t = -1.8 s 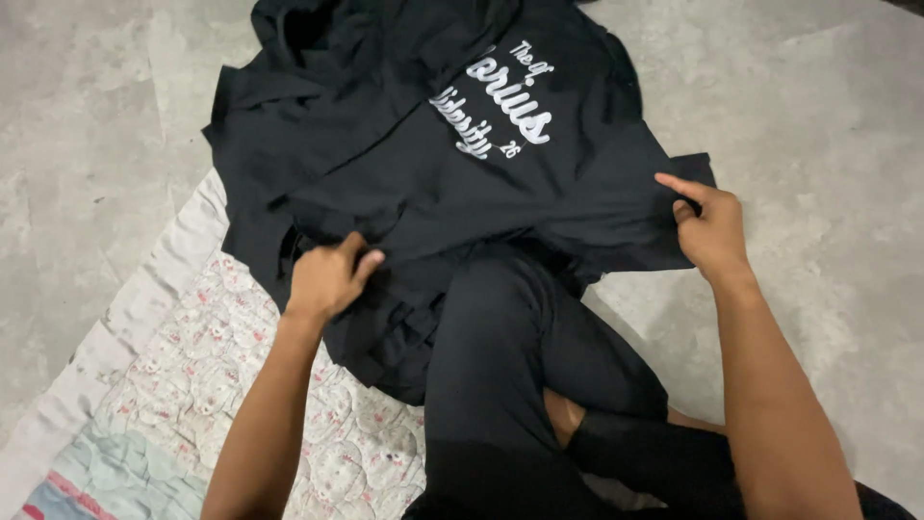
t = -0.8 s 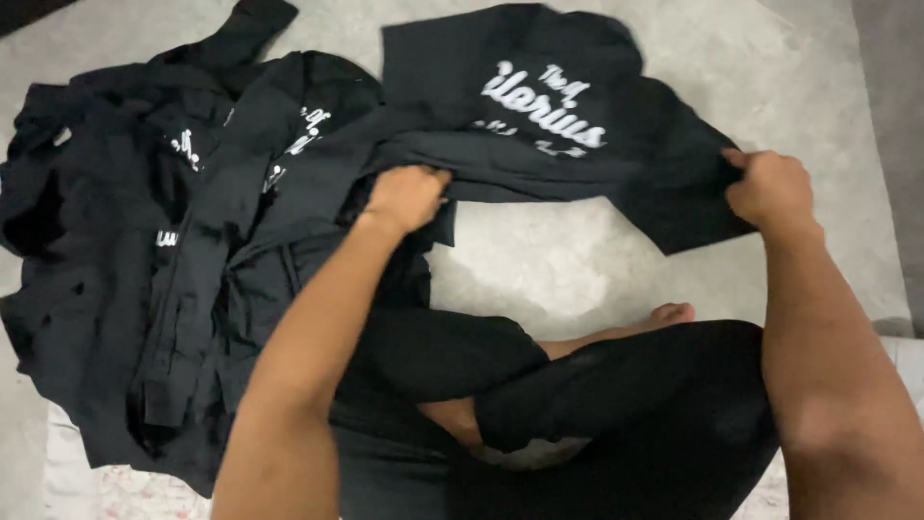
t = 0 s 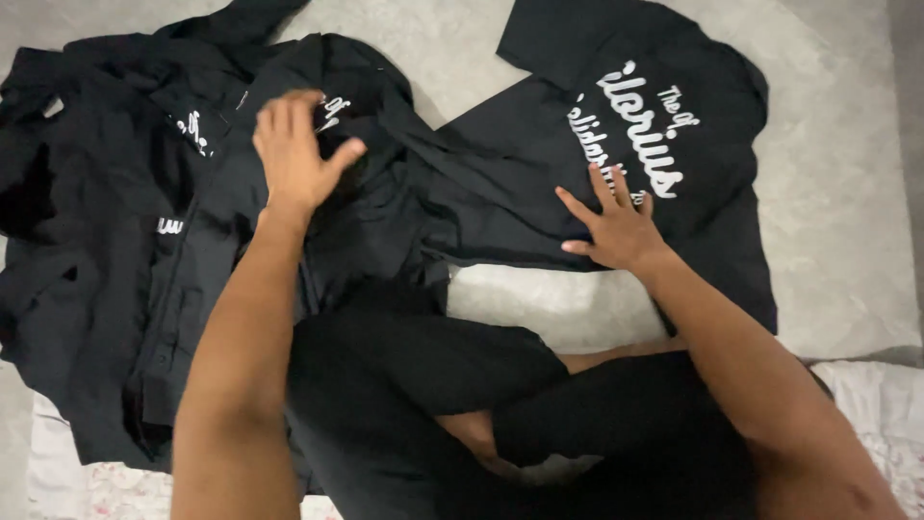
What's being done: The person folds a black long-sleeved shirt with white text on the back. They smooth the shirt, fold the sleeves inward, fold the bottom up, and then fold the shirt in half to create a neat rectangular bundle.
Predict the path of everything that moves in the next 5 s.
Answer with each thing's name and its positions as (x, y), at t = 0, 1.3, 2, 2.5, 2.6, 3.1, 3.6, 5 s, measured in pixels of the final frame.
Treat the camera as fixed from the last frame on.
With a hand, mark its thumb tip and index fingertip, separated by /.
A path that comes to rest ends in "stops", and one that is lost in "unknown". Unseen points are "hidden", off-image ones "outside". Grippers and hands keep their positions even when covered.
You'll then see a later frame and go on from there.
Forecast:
black short-sleeved shirt with white lettering: (592, 173) (489, 179) (559, 179) (580, 177) (582, 174) (584, 164) (586, 136) (588, 145)
heap of black shirts with white lettering: (209, 238) (221, 324) (166, 289) (155, 278) stops
left hand: (365, 146)/(318, 99) (254, 277)/(241, 263) (340, 223)/(303, 171) (466, 259)/(475, 214) (477, 252)/(482, 207) (516, 183)/(518, 129) (596, 192)/(597, 146) (467, 296)/(472, 260)
right hand: (565, 245)/(557, 193) (303, 315)/(285, 277) (623, 213)/(619, 174) (678, 264)/(707, 271) (667, 240)/(694, 233) (571, 266)/(565, 209) (573, 263)/(566, 207) (651, 248)/(662, 206)

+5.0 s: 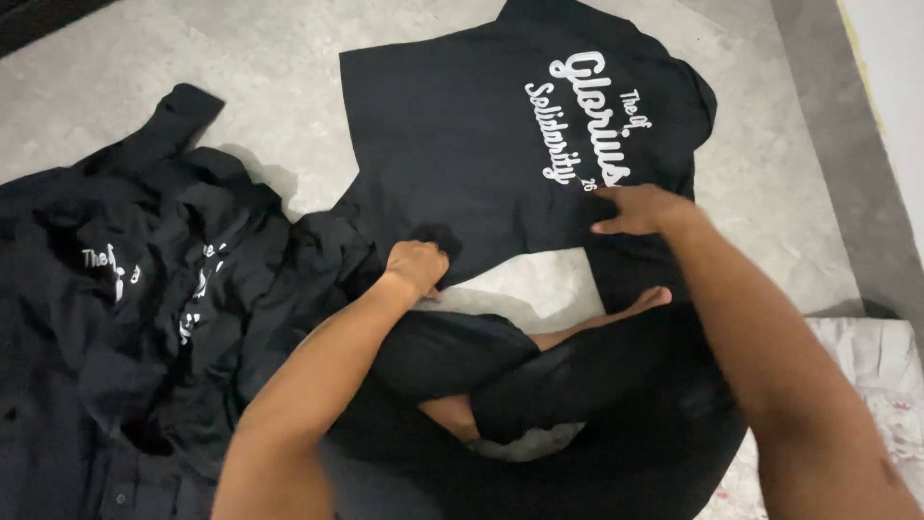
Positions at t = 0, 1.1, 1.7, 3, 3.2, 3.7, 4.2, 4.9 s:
left hand: (437, 294)/(438, 262) (365, 194)/(365, 190) (348, 190)/(346, 192) (369, 187)/(349, 182) (369, 195)/(348, 193) (381, 191)/(368, 184) (378, 195)/(362, 191) (376, 186)/(358, 173)
right hand: (590, 227)/(597, 190) (744, 202)/(722, 167) (683, 168)/(680, 180) (655, 169)/(680, 149) (657, 193)/(687, 166) (685, 201)/(701, 190) (690, 194)/(695, 192) (685, 180)/(705, 168)

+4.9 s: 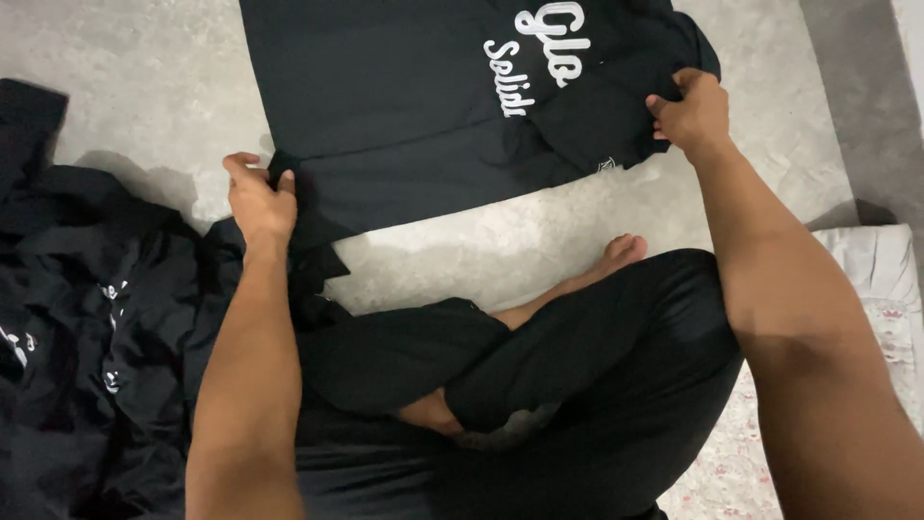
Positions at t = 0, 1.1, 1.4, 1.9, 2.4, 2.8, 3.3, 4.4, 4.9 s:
black short-sleeved shirt with white lettering: (462, 101) (505, 92) (513, 89) (508, 86) (505, 88) (511, 88) (523, 76) stops
left hand: (283, 175)/(254, 165) (412, 208)/(378, 149) (372, 184)/(361, 152) (355, 169)/(336, 151) (432, 217)/(398, 154) (424, 208)/(397, 154) (361, 165)/(329, 157) (360, 180)/(320, 172) (449, 222)/(416, 156)
right hand: (652, 98)/(674, 78) (597, 160)/(607, 161) (602, 160)/(616, 153) (588, 144)/(602, 141) (565, 119)/(568, 101) (532, 196)/(537, 178) (544, 188)/(547, 171) stops

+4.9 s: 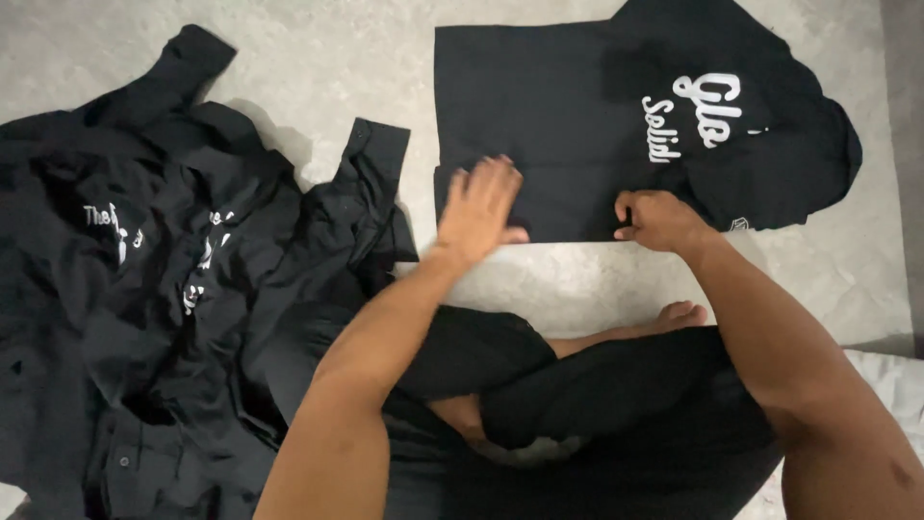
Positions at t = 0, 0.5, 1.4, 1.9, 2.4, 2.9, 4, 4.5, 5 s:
black short-sleeved shirt with white lettering: (628, 130) (622, 131) (605, 128) (606, 135) (610, 137) (614, 141) (610, 153) stops
left hand: (528, 238)/(517, 173) (495, 215)/(483, 167) (464, 185)/(456, 147) (460, 178)/(453, 165) (521, 221)/(513, 165) (495, 218)/(464, 161) (509, 211)/(492, 155) (504, 206)/(501, 140) (670, 251)/(655, 226)
right hand: (616, 237)/(626, 220) (615, 231)/(622, 216) (650, 219)/(644, 186) (639, 218)/(646, 202) (633, 224)/(647, 204) (636, 226)/(647, 207) (762, 219)/(783, 232) (768, 212)/(783, 225) (724, 260)/(755, 229)

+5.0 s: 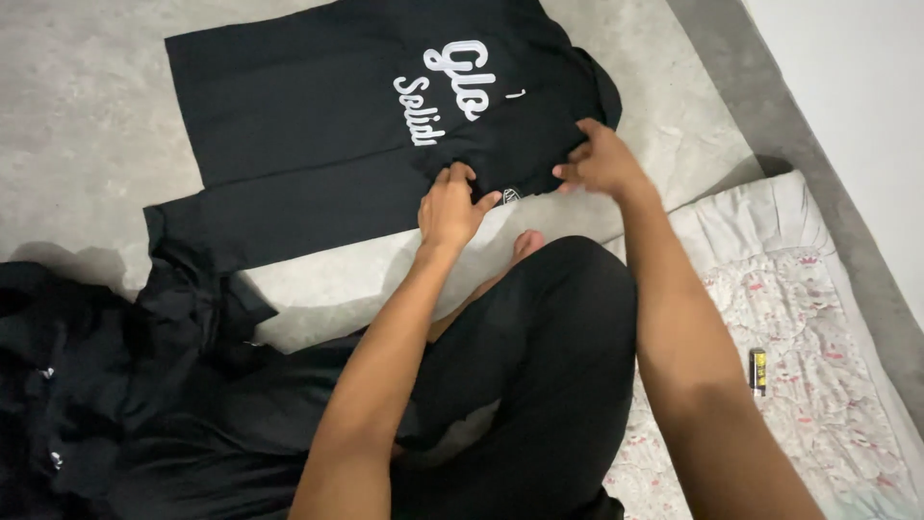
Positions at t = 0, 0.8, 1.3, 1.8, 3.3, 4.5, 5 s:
black short-sleeved shirt with white lettering: (390, 127) (385, 125) (387, 121) (392, 121) (390, 124) (405, 159) (407, 195)
left hand: (496, 198)/(472, 180) (490, 202)/(465, 184) (482, 171)/(467, 173) (453, 157)/(446, 160) (499, 190)/(469, 138) (326, 254)/(286, 217) (299, 277)/(279, 256)
right hand: (545, 182)/(564, 137) (598, 173)/(605, 145) (572, 136)/(568, 138) (572, 154)/(567, 154) (490, 189)/(491, 139) (522, 219)/(513, 175) (523, 208)/(519, 178)

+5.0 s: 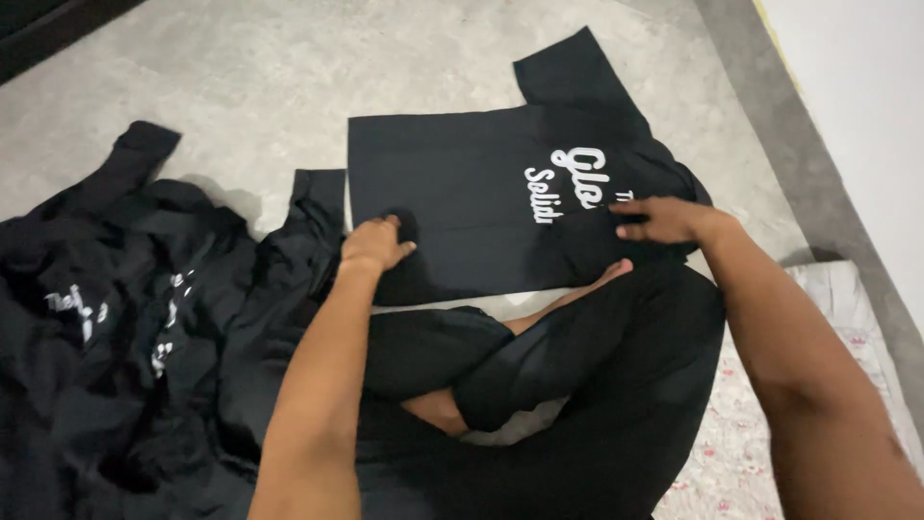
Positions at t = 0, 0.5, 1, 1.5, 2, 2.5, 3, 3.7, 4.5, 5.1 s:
black short-sleeved shirt with white lettering: (520, 199) (514, 202) (512, 201) (512, 188) (511, 189) (516, 213) stops
left hand: (411, 244)/(395, 225) (402, 176)/(385, 150) (351, 117)/(344, 114) (347, 114)/(345, 112) (345, 122)/(338, 125) (348, 203)/(324, 176) (341, 203)/(342, 174) (360, 209)/(366, 195) (365, 200)/(364, 191) (366, 193)/(362, 193)
right hand: (615, 231)/(611, 211) (671, 131)/(667, 128) (632, 108)/(634, 110) (635, 93)/(633, 80) (631, 79)/(645, 92) (652, 171)/(660, 177) (650, 163)/(654, 152) (631, 190)/(646, 173) (610, 211)/(599, 192) (641, 162)/(683, 147)

